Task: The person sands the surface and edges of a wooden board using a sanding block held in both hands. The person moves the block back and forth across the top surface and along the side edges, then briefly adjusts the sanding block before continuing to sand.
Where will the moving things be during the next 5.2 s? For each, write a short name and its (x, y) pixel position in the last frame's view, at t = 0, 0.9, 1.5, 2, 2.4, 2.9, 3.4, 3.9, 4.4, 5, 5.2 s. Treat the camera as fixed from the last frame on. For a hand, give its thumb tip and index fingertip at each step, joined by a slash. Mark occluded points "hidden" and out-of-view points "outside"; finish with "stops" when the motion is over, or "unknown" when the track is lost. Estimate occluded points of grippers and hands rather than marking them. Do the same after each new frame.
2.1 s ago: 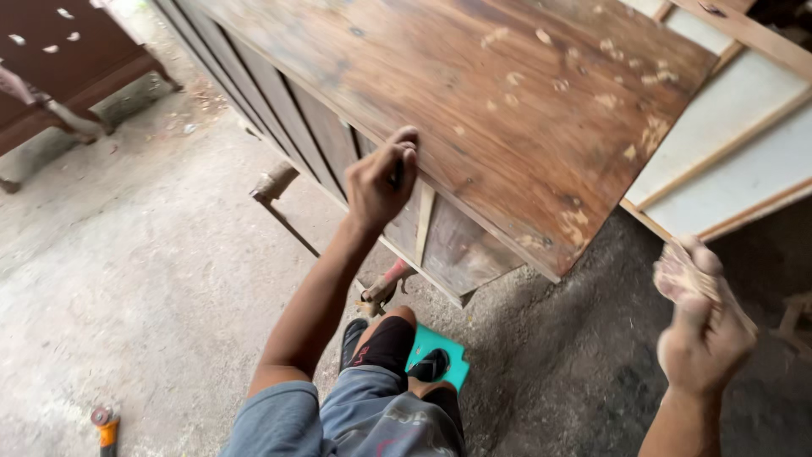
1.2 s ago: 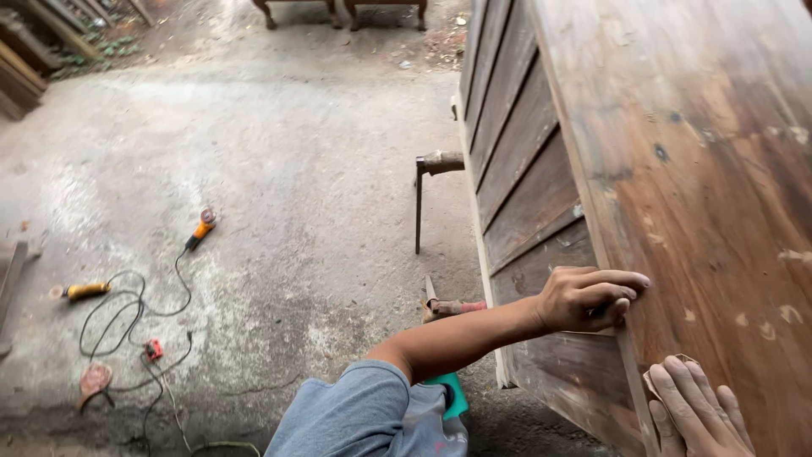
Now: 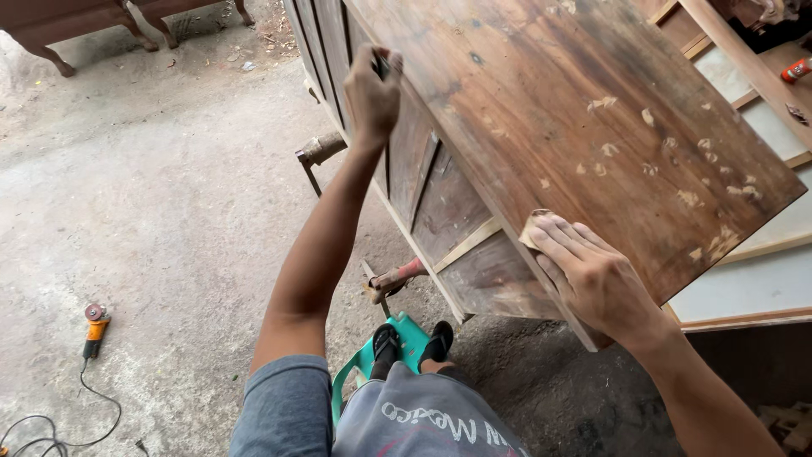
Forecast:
tan folded sandpaper: (535, 228) (420, 102) (416, 99) (434, 114) (422, 99) (409, 113) (452, 145) (465, 113) (443, 45) (445, 47) (418, 20)
black and yellowish folded sandpaper: (379, 65) (357, 29) (355, 34) (355, 34) (355, 34) (355, 34) (359, 31) (361, 35) (357, 34) (353, 40) (359, 46)
left hand: (401, 53)/(396, 62) (367, 11)/(357, 38) (365, 23)/(350, 42) (375, 39)/(376, 54) unknown
right hand: (542, 258)/(537, 229) (438, 124)/(425, 106) (435, 127)/(424, 103) (448, 132)/(439, 109) (443, 128)/(435, 106) (421, 133)/(414, 108) (451, 146)/(434, 120) (467, 110)/(454, 91) (442, 48)/(433, 32) (449, 59)/(437, 42) (427, 45)/(414, 29)

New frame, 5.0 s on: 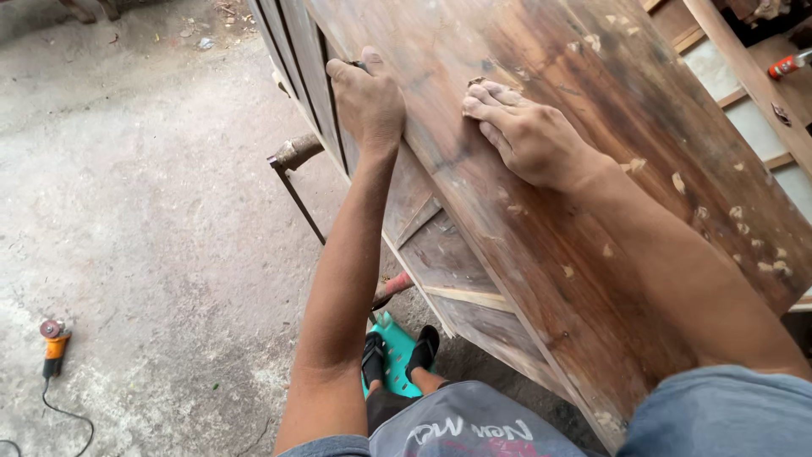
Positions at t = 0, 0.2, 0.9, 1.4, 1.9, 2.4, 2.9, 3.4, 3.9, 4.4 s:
tan folded sandpaper: (473, 96) (440, 56) (485, 211) (522, 268) (532, 257) (504, 218) (486, 193) (520, 218) (547, 307) (600, 360)
black and yellowish folded sandpaper: (355, 66) (362, 75) (370, 68) (352, 55) (359, 55) (368, 68) (363, 61) (370, 56) (373, 62) (368, 80)
left hand: (370, 52)/(359, 69) (371, 47)/(357, 65) (375, 49)/(361, 66) (363, 45)/(346, 55) (391, 48)/(343, 57) (389, 55)/(343, 49) (384, 58)/(342, 52) (385, 53)/(347, 41) (391, 52)/(347, 42) (385, 80)/(367, 60)
right hand: (478, 112)/(462, 88) (450, 88)/(434, 66) (491, 215)/(477, 189) (534, 305)/(518, 273) (537, 280)/(528, 249) (509, 242)/(502, 215) (500, 218)/(489, 192) (526, 238)/(511, 209) (557, 335)/(542, 302) (596, 390)/(595, 362)

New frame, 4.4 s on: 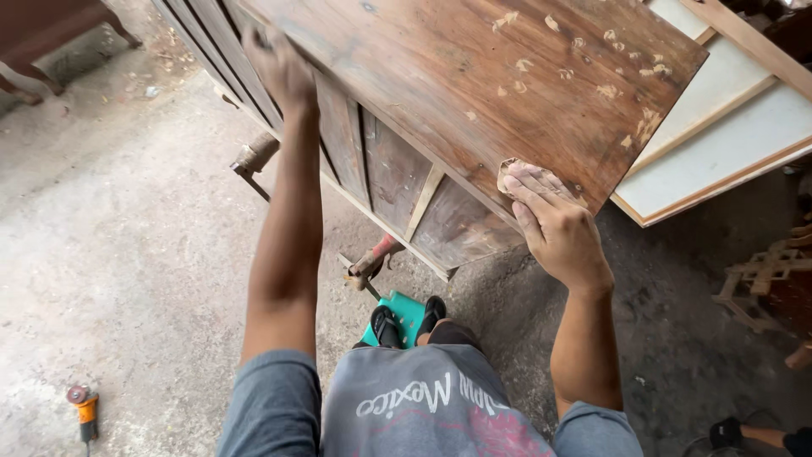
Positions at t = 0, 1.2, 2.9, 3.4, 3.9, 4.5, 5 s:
tan folded sandpaper: (510, 176) (540, 206) (380, 107) (545, 248) (533, 239) (533, 256) (530, 250)
black and yellowish folded sandpaper: (260, 39) (413, 296) hidden (365, 59) (448, 78) (446, 78) (448, 72)
left hand: (272, 32)/(254, 23) (423, 291)/(418, 271) unknown
right hand: (515, 203)/(508, 182) (541, 222)/(537, 207) (400, 123)/(380, 100) (559, 261)/(551, 237) (535, 264)/(530, 234) (538, 258)/(531, 239) (525, 269)/(521, 235)

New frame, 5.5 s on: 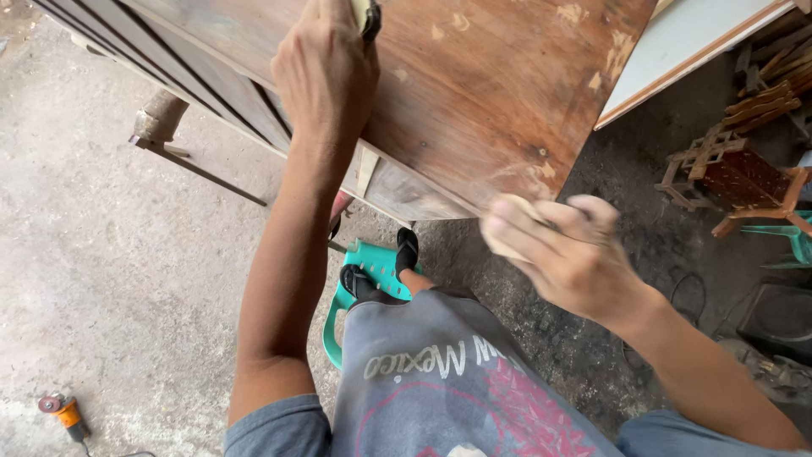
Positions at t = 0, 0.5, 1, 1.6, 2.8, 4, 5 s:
tan folded sandpaper: (507, 227) (505, 219) (537, 229) (480, 224) (362, 80) (336, 57) outside
black and yellowish folded sandpaper: (367, 16) (368, 21) (370, 26) (365, 22) outside outside outside
left hand: (360, 6)/(339, 9) (358, 13)/(342, 18) (353, 19)/(344, 28) (361, 20)/(345, 8) outside outside outside
right hand: (500, 247)/(488, 218) (504, 245)/(489, 213) (510, 243)/(495, 219) (492, 230)/(473, 195) (389, 101)/(360, 71) (357, 80)/(334, 43) outside

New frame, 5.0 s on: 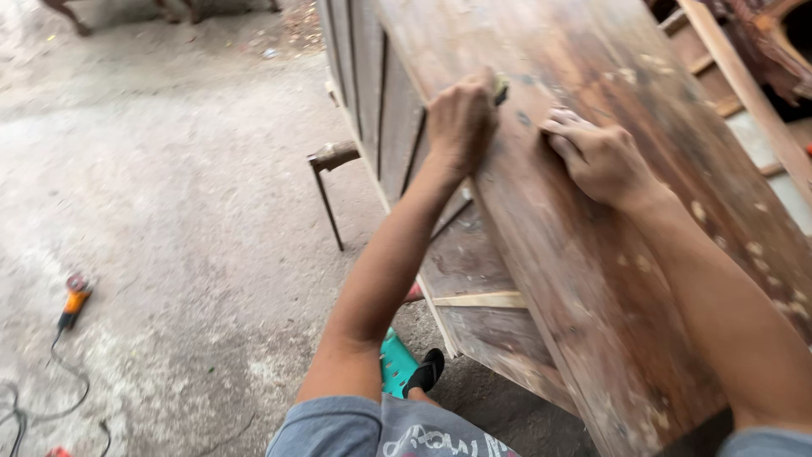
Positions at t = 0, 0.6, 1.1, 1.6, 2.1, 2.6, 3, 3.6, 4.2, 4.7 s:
tan folded sandpaper: (549, 128) (524, 90) (541, 102) (552, 130) (535, 103) (500, 42) (579, 143) (551, 89) (574, 108) (542, 101)
right hand: (555, 131)/(545, 117) (534, 101)/(526, 86) (546, 113)/(542, 90) (560, 141)/(551, 115) (551, 126)/(542, 102) (510, 58)/(503, 43) (583, 152)/(577, 140) (562, 106)/(554, 86) (580, 115)/(567, 92) (557, 116)/(542, 97)

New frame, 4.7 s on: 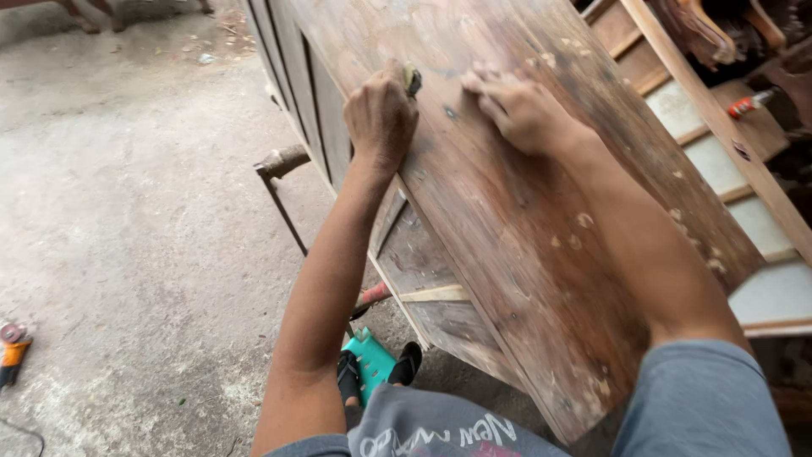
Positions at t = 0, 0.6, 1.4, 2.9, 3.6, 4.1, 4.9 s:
tan folded sandpaper: (471, 85) (460, 82) hidden (547, 361) (468, 236) (534, 282) (508, 257)
black and yellowish folded sandpaper: (411, 81) (403, 79) (398, 74) hidden (456, 124) hidden hidden
left hand: (396, 79)/(397, 87) (394, 76)/(392, 82) (397, 72)/(391, 76) (442, 123)/(443, 129) (457, 109)/(443, 130) (439, 116)/(441, 133) (443, 106)/(436, 118)
right hand: (487, 99)/(470, 81) (472, 105)/(462, 82) (431, 89)/(416, 68) (565, 392)/(545, 352) (490, 271)/(476, 238) (549, 313)/(540, 279) (521, 299)/(516, 264)

